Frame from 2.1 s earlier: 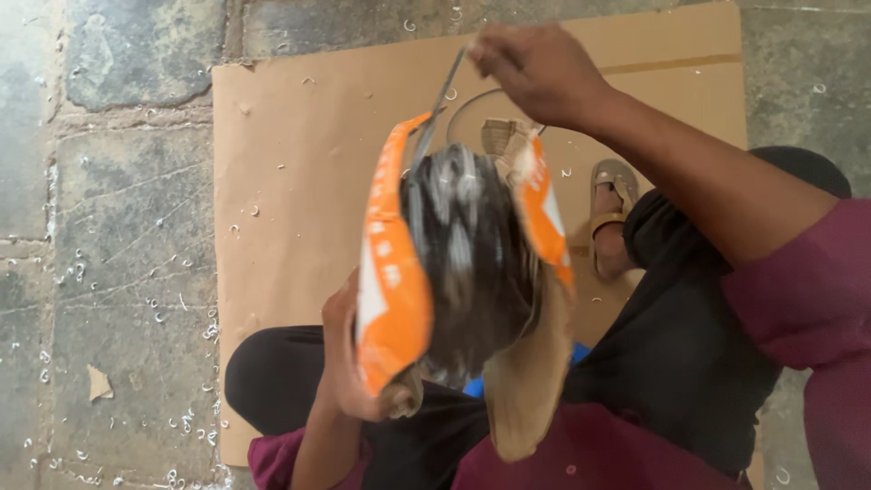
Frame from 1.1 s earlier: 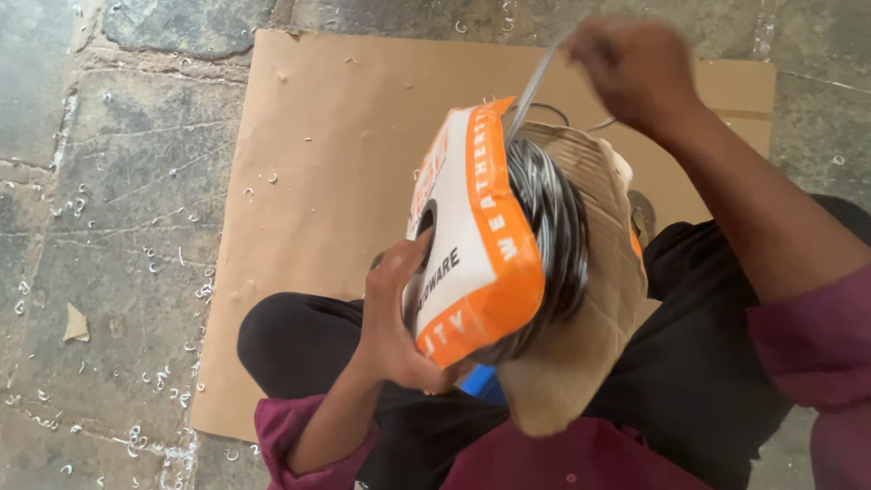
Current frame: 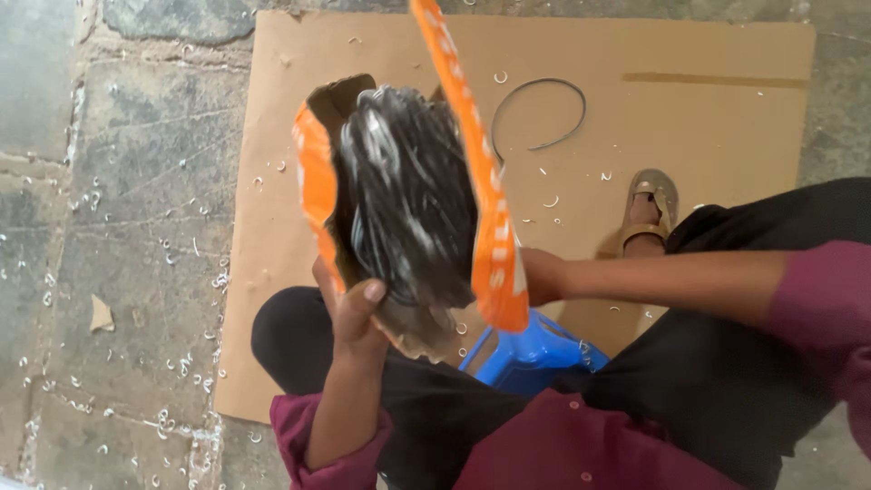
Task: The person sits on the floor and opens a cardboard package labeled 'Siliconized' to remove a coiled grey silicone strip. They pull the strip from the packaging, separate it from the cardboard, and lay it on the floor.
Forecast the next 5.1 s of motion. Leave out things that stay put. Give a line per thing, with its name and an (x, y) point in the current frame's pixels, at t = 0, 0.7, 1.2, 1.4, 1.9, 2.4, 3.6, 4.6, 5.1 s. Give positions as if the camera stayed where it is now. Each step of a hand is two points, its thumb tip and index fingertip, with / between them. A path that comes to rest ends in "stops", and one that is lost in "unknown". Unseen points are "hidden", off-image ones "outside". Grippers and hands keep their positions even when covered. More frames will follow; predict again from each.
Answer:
orange and white cardboard spool of grey strip: (408, 197) (428, 198) (507, 270) (525, 273) (423, 215) (374, 191) (468, 260) (353, 186) (396, 193)
left hand: (379, 281)/(366, 210) (462, 289)/(372, 205) (463, 360)/(436, 243) (451, 382)/(418, 262) (382, 337)/(358, 233) (413, 259)/(333, 200) (370, 354)/(414, 254) (264, 322)/(317, 213) (402, 291)/(344, 215)
right hand: (488, 300)/(479, 293) (522, 286)/(515, 280) (549, 115)/(559, 97) (541, 105)/(552, 95) (456, 240)/(456, 238) (478, 337)/(487, 320) (499, 128)/(503, 136) (452, 250)/(442, 252) (462, 330)/(460, 330)

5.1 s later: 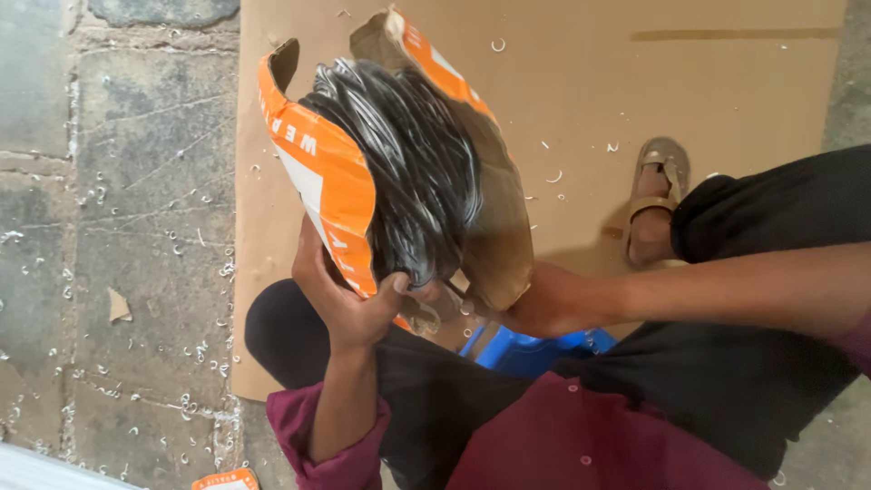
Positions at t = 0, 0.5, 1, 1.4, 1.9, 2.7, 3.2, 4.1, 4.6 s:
orange and white cardboard spool of grey strip: (395, 170) (399, 181) (405, 187) (436, 209) (415, 197) (406, 197) (414, 207) stops
left hand: (407, 273)/(344, 196) (428, 251)/(359, 189) (423, 251)/(369, 199) (432, 243)/(414, 208) (446, 244)/(390, 196) (460, 254)/(383, 221) (451, 248)/(383, 203) (452, 251)/(387, 207) (453, 251)/(388, 212)
right hand: (476, 305)/(474, 305) (478, 291)/(492, 288) (485, 256)/(477, 250) (479, 257)/(484, 241) (469, 239)/(488, 218) (472, 241)/(488, 226) (468, 235)/(475, 219) (489, 238)/(478, 227) (492, 244)/(487, 238)

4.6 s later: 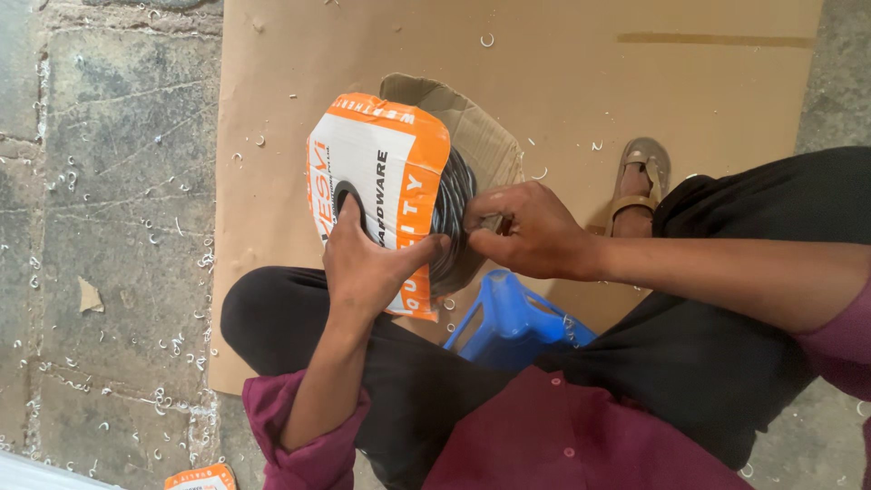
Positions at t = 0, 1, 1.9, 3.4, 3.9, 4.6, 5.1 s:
orange and white cardboard spool of grey strip: (407, 197) (410, 198) (411, 199) (461, 250) (473, 253) stops
left hand: (442, 242)/(376, 202) (444, 243)/(379, 202) (442, 243)/(376, 202) (503, 307)/(453, 251) (516, 323)/(467, 264) stops
right hand: (480, 236)/(475, 229) (486, 237)/(494, 236) (477, 238)/(475, 225) (531, 244)/(523, 243) (544, 237)/(532, 228) (566, 25)/(571, 31) outside

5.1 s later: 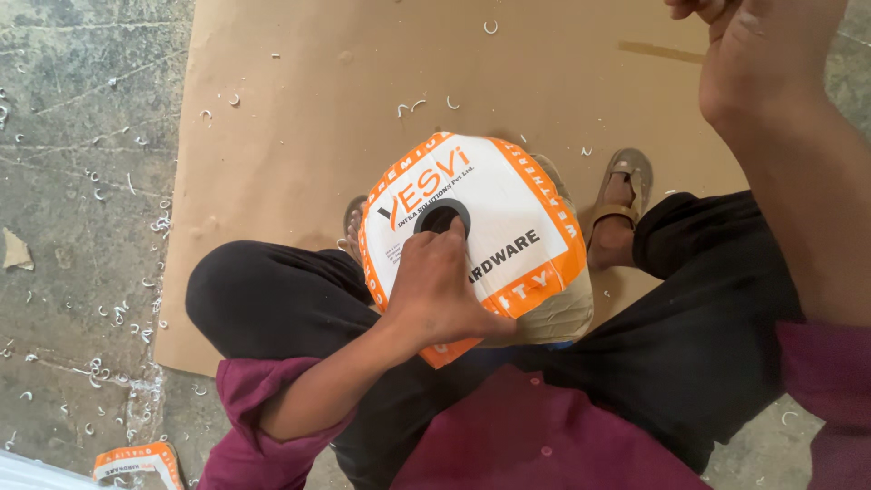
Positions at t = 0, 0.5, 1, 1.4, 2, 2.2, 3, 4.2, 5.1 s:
orange and white cardboard spool of grey strip: (472, 245) (471, 248) (471, 250) (470, 249) (470, 249) (470, 249) (469, 248) (466, 248) (420, 249)
left hand: (504, 323)/(459, 251) (505, 324)/(459, 255) (503, 327)/(461, 259) (502, 326)/(460, 258) (496, 331)/(461, 259) (498, 331)/(461, 258) (497, 333)/(459, 247) (491, 331)/(456, 254) (416, 434)/(437, 251)
right hand: outside/(715, 13) outside/(709, 24) outside/(682, 24) outside/(665, 30) outside/(658, 25) outside/(638, 26) (628, 26)/(625, 42) (568, 47)/(593, 20) (496, 120)/(469, 129)

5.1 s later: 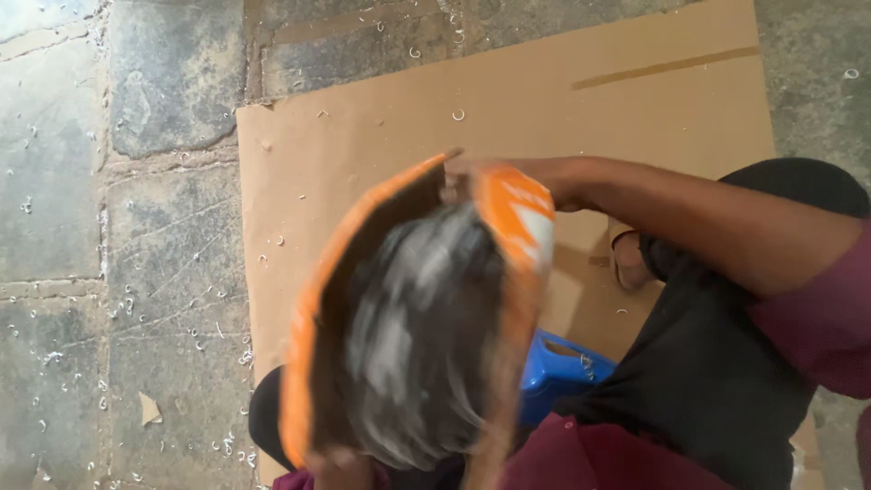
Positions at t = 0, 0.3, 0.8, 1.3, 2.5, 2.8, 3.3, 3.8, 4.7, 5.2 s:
orange and white cardboard spool of grey strip: (419, 327) (499, 312) (448, 266) (417, 255) (425, 240) (460, 244) (398, 252) (424, 246) (406, 260) (428, 271)
left hand: outside/(403, 333) (449, 435)/(432, 297) (476, 370)/(415, 277) (376, 278)/(411, 252) (462, 359)/(357, 305) (452, 337)/(400, 339) (382, 316)/(328, 243) (464, 339)/(395, 294) (383, 336)/(376, 276) (378, 275)/(378, 274)
right hand: (471, 197)/(457, 208) (497, 255)/(479, 239) (459, 260)/(437, 189) (473, 276)/(442, 220) (492, 112)/(483, 72) (468, 178)/(434, 129) (443, 163)/(428, 140) (453, 188)/(457, 184) (447, 130)/(442, 141) (434, 234)/(444, 205)

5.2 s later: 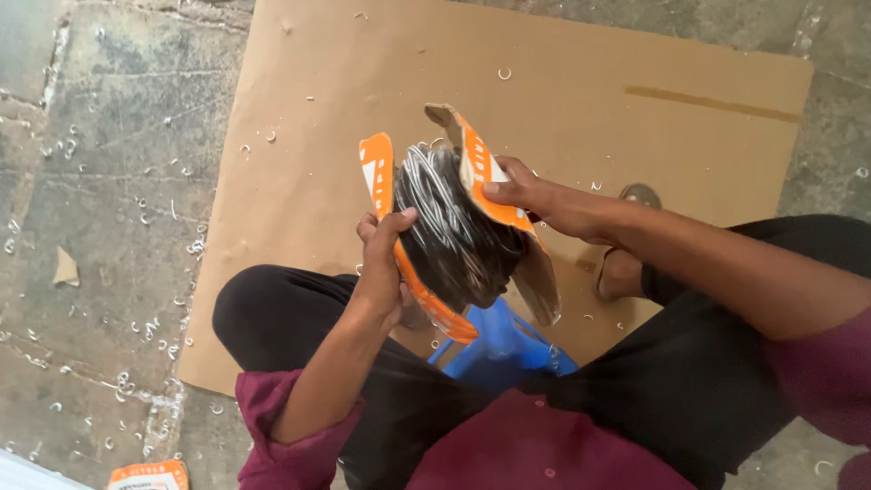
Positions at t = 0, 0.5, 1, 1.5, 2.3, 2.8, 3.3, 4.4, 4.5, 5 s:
orange and white cardboard spool of grey strip: (456, 225) (466, 216) (484, 223) (496, 214) (469, 232) (489, 231) (462, 201) (486, 206) (481, 201) (473, 199)
left hand: (407, 211)/(395, 212) (414, 204)/(395, 201) (375, 192)/(425, 179) (397, 197)/(412, 178) (383, 191)/(430, 191) (403, 189)/(415, 193) (402, 192)/(407, 141) (447, 207)/(404, 165) (449, 217)/(399, 161) (438, 232)/(385, 155)
right hand: (488, 186)/(487, 164) (505, 234)/(495, 145) (557, 121)/(513, 153) (551, 132)/(511, 163) (538, 126)/(513, 177) (520, 206)/(524, 160) (556, 107)/(525, 130) (540, 118)/(489, 146) (541, 118)/(490, 146) (542, 121)/(499, 148)

